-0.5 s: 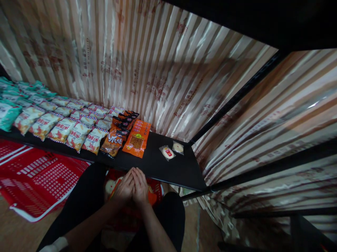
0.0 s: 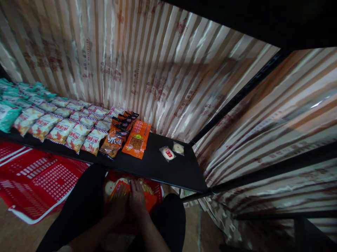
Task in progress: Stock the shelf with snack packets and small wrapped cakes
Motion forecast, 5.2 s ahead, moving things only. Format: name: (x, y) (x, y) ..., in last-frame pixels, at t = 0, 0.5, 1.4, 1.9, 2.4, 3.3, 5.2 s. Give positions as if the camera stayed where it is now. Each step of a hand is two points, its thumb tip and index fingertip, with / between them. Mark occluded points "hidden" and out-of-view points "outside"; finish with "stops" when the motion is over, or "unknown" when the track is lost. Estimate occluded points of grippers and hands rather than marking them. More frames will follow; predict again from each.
orange snack stick packet: (132, 196) (132, 195) (126, 194) (127, 192) (127, 192) (126, 187) (131, 184)
left hand: (129, 204)/(132, 192) (125, 211)/(127, 197) (122, 211)/(125, 196) (121, 206)/(124, 194) (120, 202)/(118, 189) (121, 191)/(120, 192) (120, 177)/(122, 183)
right hand: (132, 193)/(131, 182) (131, 198)/(132, 190) (135, 190)/(133, 191) (127, 194)/(128, 194) (127, 193)/(127, 196) (136, 188)/(133, 185) (134, 193)/(131, 191)

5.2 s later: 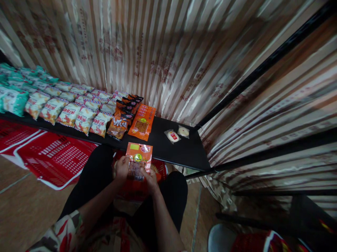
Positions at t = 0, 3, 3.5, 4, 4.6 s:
orange snack stick packet: (138, 162) (127, 171) (134, 164) (136, 157) (138, 149)
left hand: (128, 156)/(130, 161) (125, 165)/(127, 168) (131, 166)/(133, 165) (131, 159)/(131, 157) (133, 148)/(134, 146)
right hand: (142, 169)/(139, 167) (135, 173)/(135, 173) (141, 168)/(143, 171) (144, 161)/(144, 159) (146, 151)/(148, 147)

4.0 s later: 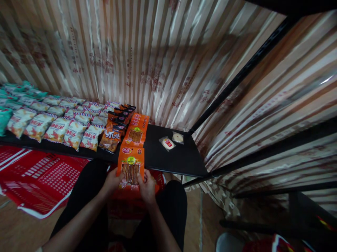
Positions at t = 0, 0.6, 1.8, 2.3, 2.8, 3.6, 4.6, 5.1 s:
orange snack stick packet: (131, 170) (132, 161) (133, 155) (134, 150) (135, 146) (135, 141) stops
left hand: (126, 172)/(125, 170) (127, 160)/(128, 158) (127, 155)/(127, 149) (128, 152)/(124, 146) (128, 151)/(127, 146) (128, 151)/(129, 145) (136, 141)/(139, 137) (142, 134)/(141, 129)
right hand: (139, 173)/(138, 171) (140, 162)/(142, 158) (141, 153)/(142, 152) (142, 150)/(143, 148) (142, 147)/(143, 145) (142, 141)/(143, 140) stops

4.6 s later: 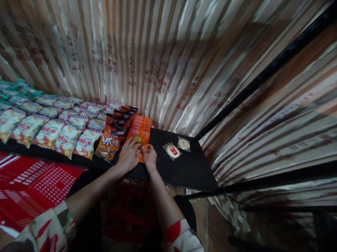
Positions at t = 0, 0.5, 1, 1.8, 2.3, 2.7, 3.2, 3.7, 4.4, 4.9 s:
left hand: (137, 150)/(141, 145) (144, 140)/(143, 134) stops

